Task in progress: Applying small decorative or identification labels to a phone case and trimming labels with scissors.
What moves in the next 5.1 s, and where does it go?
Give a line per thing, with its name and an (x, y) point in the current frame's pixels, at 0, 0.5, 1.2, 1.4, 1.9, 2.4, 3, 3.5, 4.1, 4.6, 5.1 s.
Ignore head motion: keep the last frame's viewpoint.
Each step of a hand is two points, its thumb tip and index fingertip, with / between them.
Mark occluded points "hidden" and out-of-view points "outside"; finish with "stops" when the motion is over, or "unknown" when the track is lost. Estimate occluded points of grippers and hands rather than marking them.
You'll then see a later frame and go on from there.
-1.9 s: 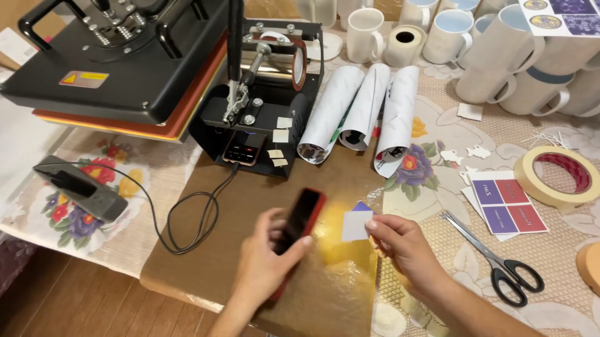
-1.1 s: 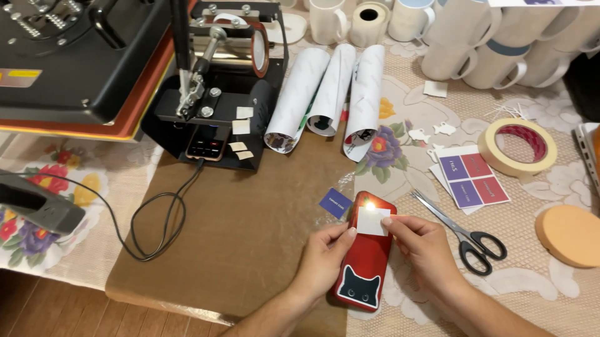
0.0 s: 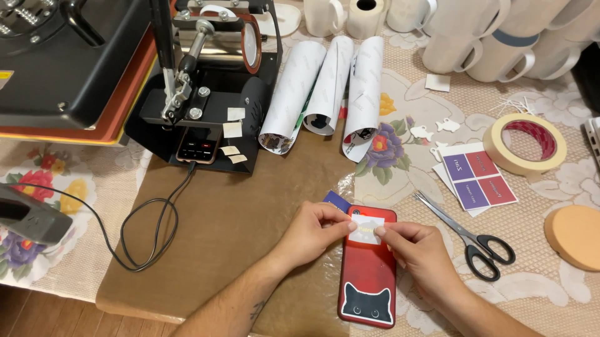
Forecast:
left hand: (355, 225)/(355, 226) (356, 225)/(358, 227) (354, 222)/(353, 225) (356, 223)/(356, 226) (356, 224)/(357, 226) (359, 225)/(359, 229) (361, 227)/(352, 219) (356, 221)/(357, 212) (361, 231)/(360, 227) stops
right hand: (380, 229)/(373, 231) (381, 232)/(373, 237) (383, 233)/(377, 234) (380, 234)/(374, 232) (381, 235)/(375, 235) (379, 236)/(380, 225) (385, 240)/(380, 235) stops

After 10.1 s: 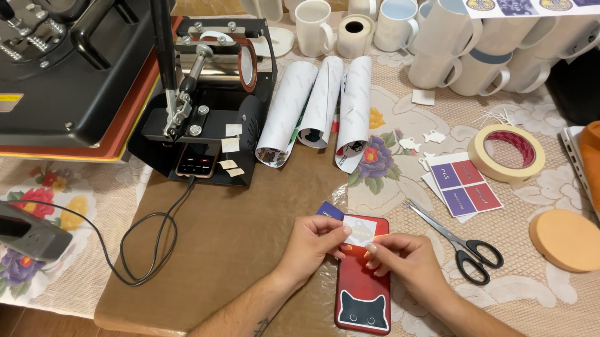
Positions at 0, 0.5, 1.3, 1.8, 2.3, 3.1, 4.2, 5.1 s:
left hand: (350, 229)/(352, 232) (354, 234)/(356, 236) (354, 236)/(354, 239) (355, 236)/(355, 238) (339, 218)/(343, 231) (358, 241)/(359, 245) (358, 241)/(350, 249) (354, 239)/(351, 242)
right hand: (370, 247)/(365, 247) (373, 243)/(368, 244) (375, 241)/(372, 238) (375, 241)/(369, 241) (377, 241)/(373, 247) (375, 243)/(370, 246) (372, 246)/(371, 249) (390, 228)/(388, 241)

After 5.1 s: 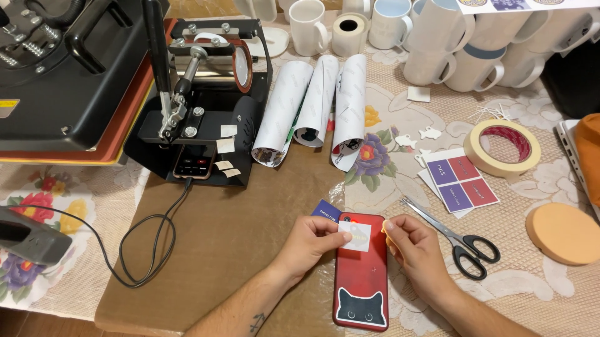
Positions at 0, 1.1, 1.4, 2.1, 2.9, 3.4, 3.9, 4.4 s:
white paper square: (354, 236) (362, 245) (362, 246) (361, 232) hidden hidden hidden hidden
purple label with white back: (325, 211) (325, 211) (325, 211) (325, 211) (325, 211) (325, 211) (318, 203) (348, 196)
left hand: (351, 236)/(348, 239) (356, 244)/(345, 252) (360, 246)/(342, 255) (357, 236)/(348, 244) (349, 235)/(348, 236) (350, 234)/(349, 233) (351, 236)/(349, 236) (355, 239)/(353, 239)
right hand: (387, 224)/(385, 238) (368, 242)/(364, 239) (367, 241)/(364, 242) (371, 226)/(369, 232) (325, 214)/(319, 198) (341, 190)/(334, 186) (325, 210)/(322, 196) (360, 191)/(357, 181)

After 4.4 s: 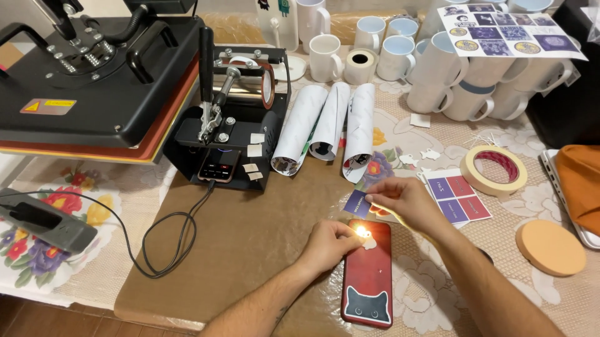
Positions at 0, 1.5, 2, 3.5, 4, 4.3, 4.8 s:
purple label with white back: (358, 203) (355, 194) (362, 207) (367, 227) stops
small white shaped tag: (368, 242) (353, 204) (358, 216) (359, 235) (357, 230) hidden hidden
left hand: (362, 244)/(361, 244) (357, 219)/(352, 206) (349, 214)/(340, 188) (358, 233)/(357, 220) (358, 231)/(353, 220) (359, 232)/(356, 220) (359, 236)/(357, 219)
right hand: (369, 199)/(367, 191) (360, 217)/(357, 209) (362, 222)/(362, 215) (376, 222)/(377, 212) (392, 216)/(397, 201) (380, 229)/(379, 223) (378, 228)/(380, 224)

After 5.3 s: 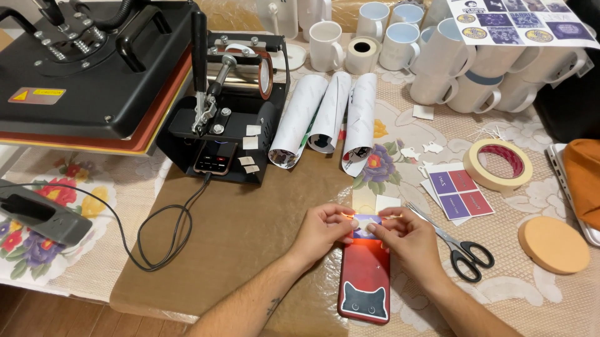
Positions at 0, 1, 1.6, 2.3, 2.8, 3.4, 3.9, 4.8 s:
purple label with white back: (367, 227) (362, 232) (366, 223) (383, 219) (372, 226) (365, 225) stops
left hand: (357, 223)/(356, 215) (362, 234)/(363, 222) (358, 227)/(356, 218) (355, 226)/(357, 217) (359, 227)/(361, 218) (357, 225)/(356, 210) (357, 226)/(357, 224) (349, 212)/(353, 216)
right hand: (371, 228)/(378, 218) (371, 227)/(368, 227) (367, 230)/(370, 219) (387, 214)/(388, 206) (369, 226)/(376, 191) (373, 224)/(372, 224) (377, 225)/(377, 217) (375, 223)/(378, 219)

